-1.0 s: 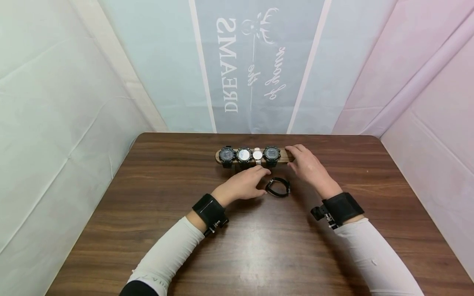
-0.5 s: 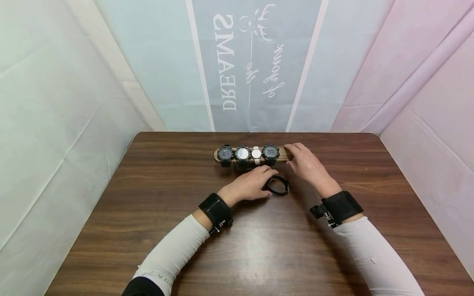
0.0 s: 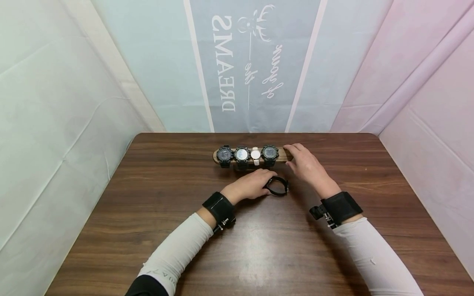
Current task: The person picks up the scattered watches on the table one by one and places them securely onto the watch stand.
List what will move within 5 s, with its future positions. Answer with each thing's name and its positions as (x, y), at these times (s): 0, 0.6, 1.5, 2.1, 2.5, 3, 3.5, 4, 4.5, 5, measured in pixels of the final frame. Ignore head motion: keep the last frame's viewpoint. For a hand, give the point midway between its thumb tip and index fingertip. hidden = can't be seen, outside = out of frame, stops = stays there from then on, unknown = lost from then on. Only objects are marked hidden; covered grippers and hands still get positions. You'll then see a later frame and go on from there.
black watch with dark analog dial: (276, 187) (276, 190) (262, 189) (258, 189) (256, 188) (254, 184) (256, 183) (258, 183) (260, 183) (269, 179)
left hand: (278, 186) (277, 191) (271, 193) (269, 194) (268, 191) (264, 189) (263, 189) (264, 185) (265, 186) (255, 178)
right hand: (290, 155) (290, 155) (289, 155) (289, 155) (290, 155) (278, 170) (262, 183) (261, 183) (265, 181) (275, 176)

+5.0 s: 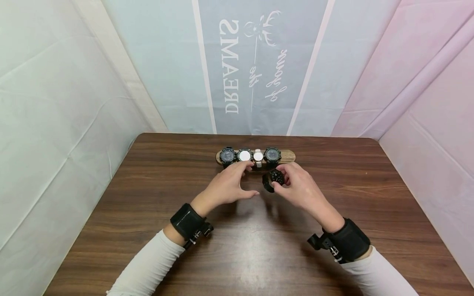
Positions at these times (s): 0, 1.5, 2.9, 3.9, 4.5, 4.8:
black watch with dark analog dial: (273, 180) (291, 174) (302, 162) (291, 156) (288, 156) (286, 157)
left hand: (259, 180) (223, 160) stops
right hand: (279, 177) (297, 172) (309, 160) (295, 155) stops

